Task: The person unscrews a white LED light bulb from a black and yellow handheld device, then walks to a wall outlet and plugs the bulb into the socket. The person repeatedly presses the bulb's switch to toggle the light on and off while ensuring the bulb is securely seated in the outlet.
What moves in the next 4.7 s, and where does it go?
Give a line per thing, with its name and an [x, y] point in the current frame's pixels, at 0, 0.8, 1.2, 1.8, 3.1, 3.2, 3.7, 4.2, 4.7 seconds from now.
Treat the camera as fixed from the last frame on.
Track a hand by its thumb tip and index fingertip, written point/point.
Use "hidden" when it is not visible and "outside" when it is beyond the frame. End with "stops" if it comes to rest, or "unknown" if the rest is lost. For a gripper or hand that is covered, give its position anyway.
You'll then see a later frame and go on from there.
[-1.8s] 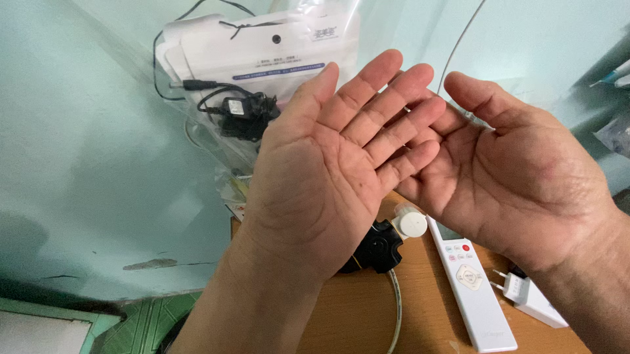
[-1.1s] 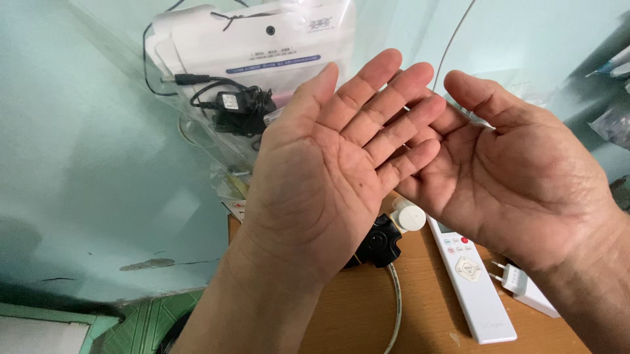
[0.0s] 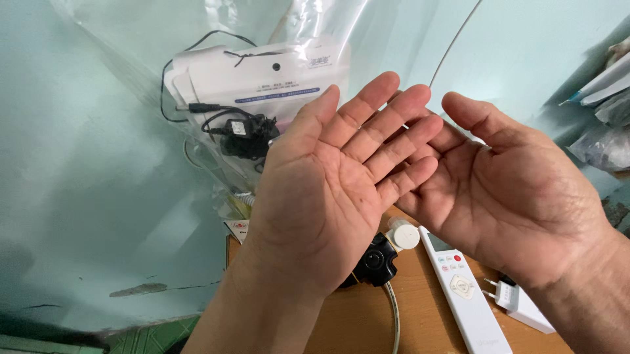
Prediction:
white plug-in LED night light: [403, 235] [403, 235] [403, 235] [403, 235] [408, 155] [411, 149] [390, 145] [384, 139] [386, 140]
black and yellow corded socket splitter: [374, 261] [374, 261] [374, 261] [374, 261] [369, 204] [370, 205] [354, 209] stops
left hand: [324, 100]/[393, 88] [330, 97]/[400, 90] [328, 91]/[399, 85] [373, 182]/[385, 189] [389, 216]/[373, 194] [398, 205]/[383, 181] [366, 157]/[366, 197] [357, 156]/[355, 198] [358, 157]/[356, 198]
right hand: [459, 100]/[423, 115] [465, 103]/[427, 118] [463, 100]/[428, 118] [465, 175]/[454, 168] [428, 178]/[425, 144] [435, 170]/[432, 138] [414, 172]/[406, 139] [408, 162]/[399, 137] [408, 167]/[402, 139]

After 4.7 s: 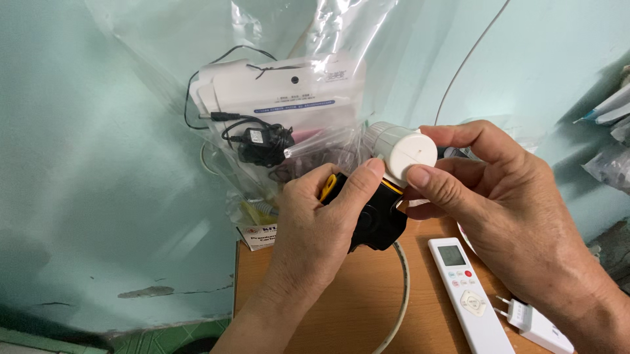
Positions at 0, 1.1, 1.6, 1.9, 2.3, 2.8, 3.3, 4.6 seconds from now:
white plug-in LED night light: [402, 151] [421, 149] [417, 157] [482, 105] [491, 143] [446, 146] [437, 154] [424, 150]
black and yellow corded socket splitter: [368, 210] [374, 205] [382, 202] [366, 206] [360, 208] [380, 205] [385, 209] [385, 199]
left hand: [373, 166]/[369, 205] [408, 199]/[378, 207] [417, 224]/[375, 205] [400, 220]/[358, 199] [396, 219]/[351, 198] [411, 219]/[369, 196] [416, 228]/[376, 205] [423, 213]/[376, 196]
right hand: [420, 178]/[414, 151] [434, 176]/[426, 134] [431, 171]/[433, 148] [507, 117]/[505, 80] [518, 132]/[498, 137] [474, 162]/[463, 132] [448, 189]/[455, 149] [442, 182]/[459, 153]

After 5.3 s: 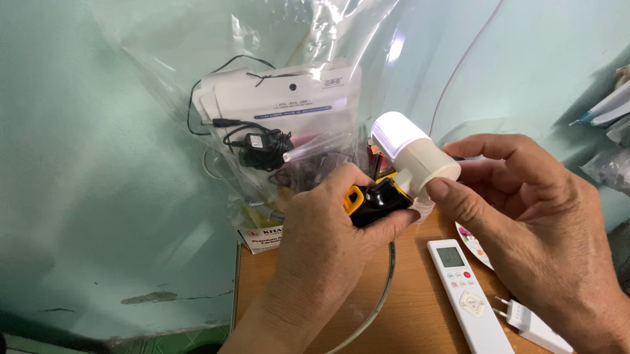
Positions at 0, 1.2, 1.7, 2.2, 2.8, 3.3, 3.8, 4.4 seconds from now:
white plug-in LED night light: [414, 152] [417, 148] [418, 155] [401, 136] [391, 145] [374, 152] [370, 163] [395, 164]
black and yellow corded socket splitter: [377, 201] [374, 199] [377, 201] [366, 199] [374, 197] [369, 213] [370, 222] [371, 220]
left hand: [415, 217]/[375, 197] [416, 209]/[377, 200] [419, 215]/[375, 202] [389, 183]/[376, 186] [427, 189]/[402, 114] [409, 163]/[397, 135] [398, 180]/[392, 150] [421, 204]/[377, 112]
right hand: [442, 196]/[451, 164] [446, 188]/[451, 152] [446, 193]/[448, 162] [388, 241]/[388, 198] [374, 234]/[367, 224] [362, 242]/[359, 225] [362, 250]/[360, 240] [378, 256]/[376, 250]

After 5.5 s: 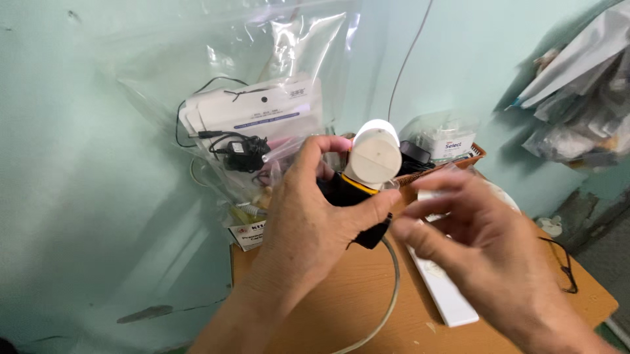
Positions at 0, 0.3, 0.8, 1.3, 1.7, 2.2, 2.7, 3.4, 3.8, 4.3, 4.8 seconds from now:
white plug-in LED night light: [374, 153] [393, 163] [405, 171] [408, 166] [402, 165] [379, 142] [367, 152] [346, 169] [338, 176] [363, 171] [336, 166]
black and yellow corded socket splitter: [356, 206] [368, 216] [367, 224] [366, 213] [365, 212] [349, 198] [355, 215] [353, 236] [353, 241] [334, 229] [308, 229]
left hand: [396, 201]/[348, 152] [405, 214]/[364, 158] [414, 234]/[387, 152] [413, 224]/[391, 131] [405, 219]/[385, 127] [389, 191]/[356, 114] [367, 182]/[359, 112] [369, 188]/[364, 147] [366, 192]/[359, 153] [336, 216]/[346, 213] [311, 208]/[336, 222]
right hand: [397, 223]/[408, 188] [411, 203]/[420, 144] [406, 222]/[432, 148] [409, 210]/[438, 151] [400, 207]/[431, 146] [376, 230]/[391, 210] [349, 237]/[349, 223] [344, 251]/[347, 228] [343, 258]/[346, 246] [338, 257]/[342, 235] [378, 228]/[399, 157]

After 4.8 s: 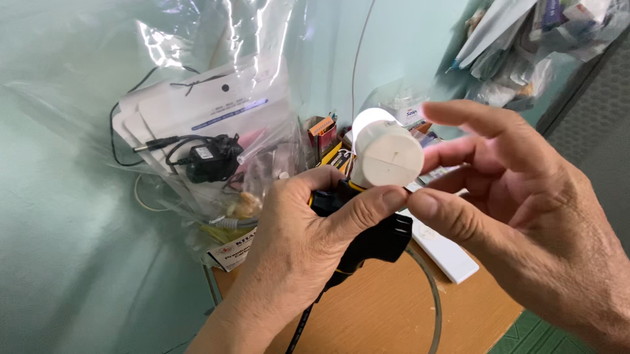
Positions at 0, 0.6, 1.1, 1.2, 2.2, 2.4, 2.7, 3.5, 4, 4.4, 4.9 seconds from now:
white plug-in LED night light: [386, 149] [407, 151] [400, 141] [408, 143] [383, 168] [378, 172] [368, 179] [368, 166] [382, 163] stops
black and yellow corded socket splitter: [366, 224] [380, 229] [368, 218] [379, 221] [381, 247] [378, 250] [374, 255] [354, 236] [357, 239] [356, 236] [355, 234]
left hand: [390, 199]/[380, 211] [409, 194]/[394, 212] [397, 174]/[386, 205] [405, 178]/[385, 206] [439, 148]/[412, 147] [429, 156]/[400, 160] [418, 166]/[392, 169] [370, 205]/[355, 224] [386, 210]/[361, 226] [393, 210]/[361, 223] [389, 207]/[357, 228]
right hand: [429, 208]/[430, 131] [443, 177]/[423, 136] [409, 228]/[406, 198] [381, 247]/[374, 229] [373, 270]/[369, 254] [373, 278]/[368, 260] [365, 282]/[360, 269] [363, 263]/[350, 230] [417, 194]/[397, 153] [420, 182]/[400, 149] [413, 188]/[406, 150]

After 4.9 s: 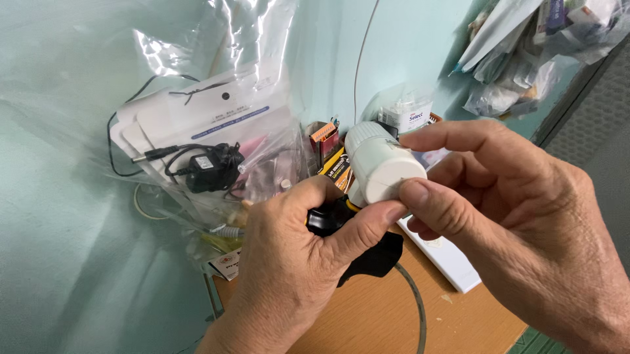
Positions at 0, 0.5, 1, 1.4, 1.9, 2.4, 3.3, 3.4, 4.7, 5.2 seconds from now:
white plug-in LED night light: [383, 164] [384, 164] [377, 158] [383, 162] [372, 175] [379, 160] [428, 203] [433, 215] outside outside
black and yellow corded socket splitter: [356, 239] [358, 239] [353, 233] [360, 232] [364, 244] [364, 235] [386, 268] [389, 272] [337, 239] hidden
left hand: [392, 211]/[358, 233] [394, 214]/[363, 227] [385, 199]/[359, 216] [391, 200]/[360, 206] [403, 168]/[380, 147] [386, 177]/[352, 138] [431, 265]/[411, 241] [429, 273]/[410, 247] [341, 234]/[333, 211] outside
right hand: [415, 191]/[408, 153] [426, 184]/[411, 156] [425, 194]/[423, 167] [377, 256]/[365, 228] [371, 261]/[360, 239] [378, 253]/[371, 232] [453, 243]/[413, 180] [459, 246]/[418, 187] outside outside

